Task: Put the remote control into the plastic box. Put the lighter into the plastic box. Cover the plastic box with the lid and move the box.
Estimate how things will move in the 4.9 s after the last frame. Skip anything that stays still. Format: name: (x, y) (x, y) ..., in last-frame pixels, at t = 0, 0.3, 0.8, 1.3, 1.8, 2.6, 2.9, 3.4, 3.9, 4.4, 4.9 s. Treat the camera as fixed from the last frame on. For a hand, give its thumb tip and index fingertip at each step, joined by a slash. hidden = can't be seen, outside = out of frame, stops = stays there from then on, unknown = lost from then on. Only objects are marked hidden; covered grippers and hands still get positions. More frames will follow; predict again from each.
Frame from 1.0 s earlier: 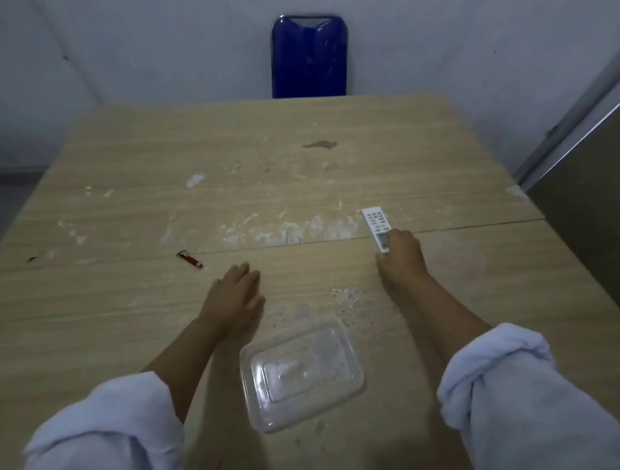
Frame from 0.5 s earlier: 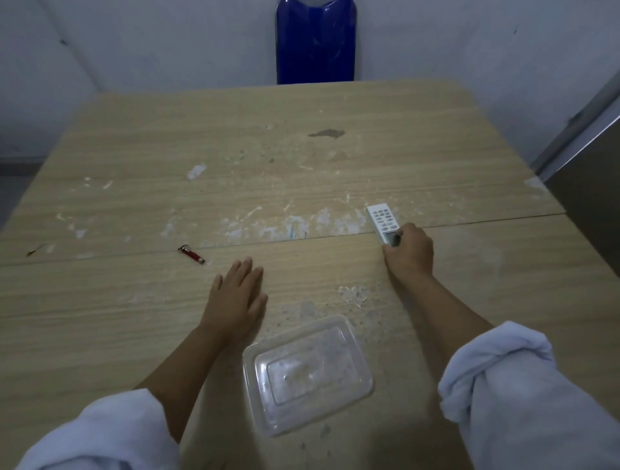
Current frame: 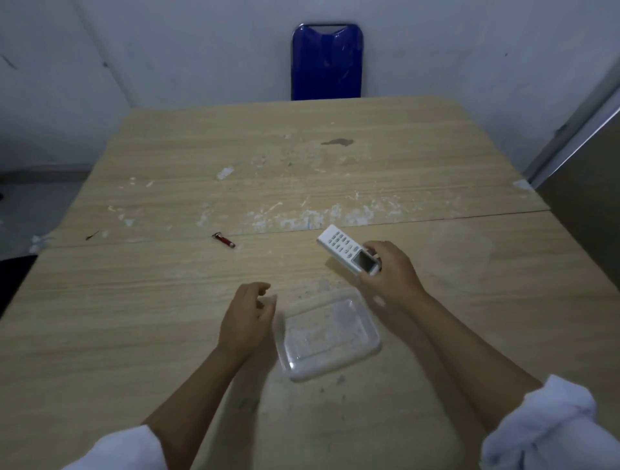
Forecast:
white remote control: (349, 251) (332, 309) (321, 340) stops
small red lighter: (225, 240) (225, 240) (225, 240) (225, 240) (225, 241) (287, 281) (323, 317) (323, 326) stops
clear plastic lid: (457, 254) (457, 254) (457, 254) (457, 254) (457, 254) (457, 254) (457, 254) (457, 254) (457, 254) (456, 256) (394, 242)
left hand: (274, 296)/(267, 285) (274, 326)/(271, 316) (277, 317)/(279, 311) (267, 302)/(269, 306) (223, 248)/(225, 238) (283, 285)/(285, 277) (320, 316)/(323, 312) (324, 316)/(324, 318) (341, 292)/(339, 287) (338, 286)/(336, 287) (315, 245)/(312, 246)
right hand: (356, 271)/(360, 247) (348, 321)/(339, 298) (345, 341)/(335, 328) (322, 304)/(324, 297) (329, 277)/(336, 288) (370, 301)/(364, 303) (372, 304)/(363, 306) (369, 305)/(364, 310) (460, 276)/(456, 273) (479, 279)/(483, 284) (429, 244)/(432, 246)

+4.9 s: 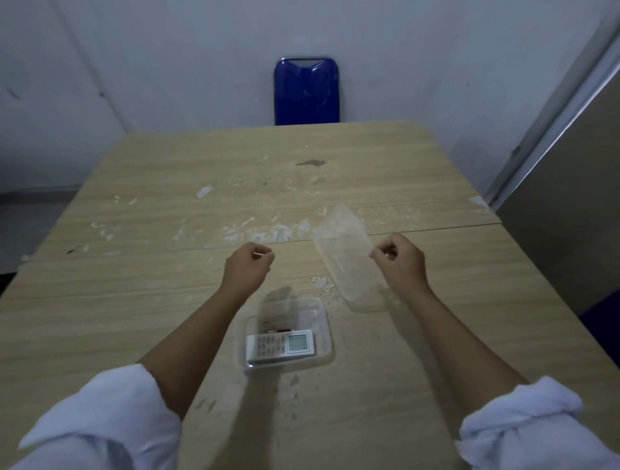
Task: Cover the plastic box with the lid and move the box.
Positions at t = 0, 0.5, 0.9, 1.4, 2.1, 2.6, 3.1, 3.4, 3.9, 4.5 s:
white remote control: (280, 345) (280, 345) (280, 345) (280, 345) (280, 345) (280, 345) (280, 345) (280, 345) (336, 335) (470, 316)
small red lighter: (280, 330) (280, 330) (280, 330) (280, 330) (280, 330) (280, 330) (280, 330) (280, 330) (345, 322) (483, 313)
clear plastic box: (287, 334) (287, 334) (287, 334) (287, 334) (287, 334) (287, 334) (283, 337) (280, 337) (343, 328) (485, 318)
clear plastic lid: (347, 252) (298, 290) (302, 302) (284, 329) (282, 328) (282, 330) (286, 331) (284, 331) (345, 321) (483, 315)
left hand: (270, 255)/(270, 255) (262, 271)/(263, 277) (258, 324)/(254, 305) (235, 343)/(234, 339) (261, 334)/(244, 302) (261, 332)/(245, 302) (242, 317)/(238, 302) (230, 338)/(230, 344) (298, 330)/(305, 308) (463, 317)/(436, 288)
right hand: (374, 253)/(377, 254) (321, 284)/(323, 281) (342, 299)/(347, 290) (331, 318)/(324, 305) (291, 325)/(309, 293) (297, 321)/(312, 291) (325, 326)/(332, 325) (330, 318)/(332, 327) (390, 341)/(386, 347) (523, 361)/(515, 360)

